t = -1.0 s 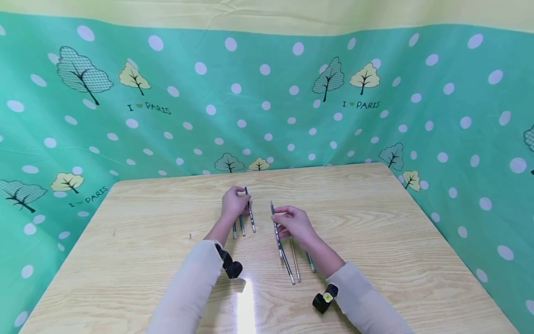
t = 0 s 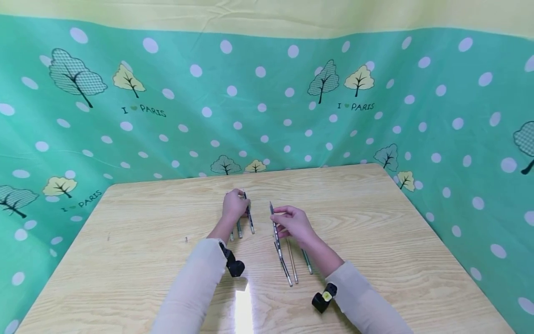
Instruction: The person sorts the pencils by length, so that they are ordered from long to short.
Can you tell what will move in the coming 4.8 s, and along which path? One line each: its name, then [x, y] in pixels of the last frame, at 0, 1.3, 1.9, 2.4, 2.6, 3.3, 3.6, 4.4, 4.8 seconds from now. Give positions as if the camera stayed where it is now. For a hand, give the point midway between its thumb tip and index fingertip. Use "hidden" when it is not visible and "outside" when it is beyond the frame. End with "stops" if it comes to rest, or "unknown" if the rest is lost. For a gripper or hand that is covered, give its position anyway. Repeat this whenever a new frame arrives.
dark patterned pencil: [275, 226] [276, 211] [272, 207] [270, 206] [269, 206] [266, 207] [264, 207] stops
right hand: [269, 215] [270, 195] [265, 192] [262, 192] [261, 192] [258, 193] [256, 193] [253, 196] [252, 198]

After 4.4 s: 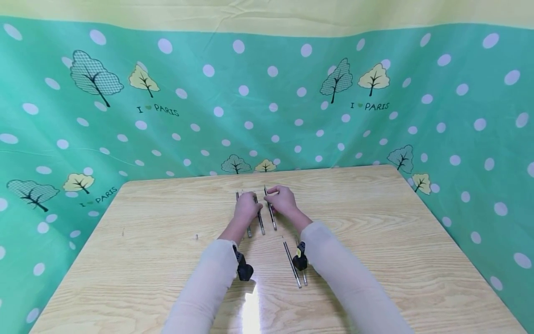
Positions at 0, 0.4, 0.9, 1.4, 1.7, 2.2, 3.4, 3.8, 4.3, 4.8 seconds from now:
right hand: [263, 196] [262, 198] [262, 198] [261, 199] [261, 199] [261, 200] [269, 196] [274, 196] [279, 197] [289, 199]

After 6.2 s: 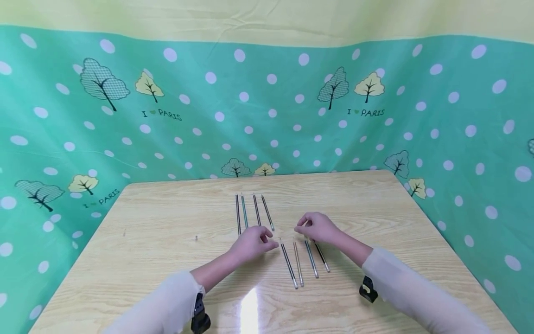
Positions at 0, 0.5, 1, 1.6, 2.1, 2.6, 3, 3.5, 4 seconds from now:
navy and white striped pencil: [289, 264] [289, 264] [289, 264] [287, 265] [276, 265] [275, 264] stops
right hand: [294, 230] [294, 243] [293, 247] [291, 247] [289, 249] [289, 249] [289, 250] [290, 249] [289, 244]

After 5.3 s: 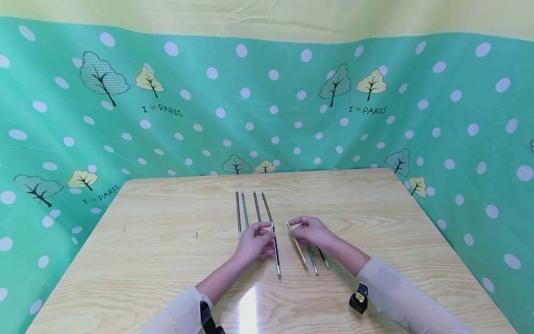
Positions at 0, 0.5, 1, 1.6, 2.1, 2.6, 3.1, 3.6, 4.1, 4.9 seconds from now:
navy and white striped pencil: [276, 250] [275, 247] [275, 243] [275, 241] [275, 237] [278, 227] [280, 215] [279, 209] stops
yellow pencil: [297, 246] [294, 244] [290, 240] [289, 240] [291, 237] [294, 234] [296, 231] stops
left hand: [270, 231] [268, 227] [266, 223] [266, 223] [267, 218] [269, 206] [272, 194] stops
right hand: [288, 231] [285, 228] [282, 225] [281, 224] [283, 222] [287, 218] [290, 216] stops

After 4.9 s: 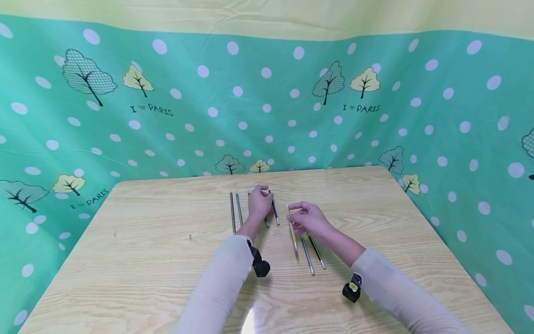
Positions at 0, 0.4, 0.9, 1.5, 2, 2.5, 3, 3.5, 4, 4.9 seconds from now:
yellow pencil: [292, 230] [293, 229] [295, 227] [298, 223] [298, 216] [297, 210] [296, 207] [292, 205] [290, 206] [287, 206]
left hand: [266, 191] [268, 193] [269, 194] [270, 197] [272, 200] stops
right hand: [285, 214] [287, 213] [289, 211] [292, 204] [292, 199] [291, 194] [289, 192] [285, 190] [283, 191] [280, 193]

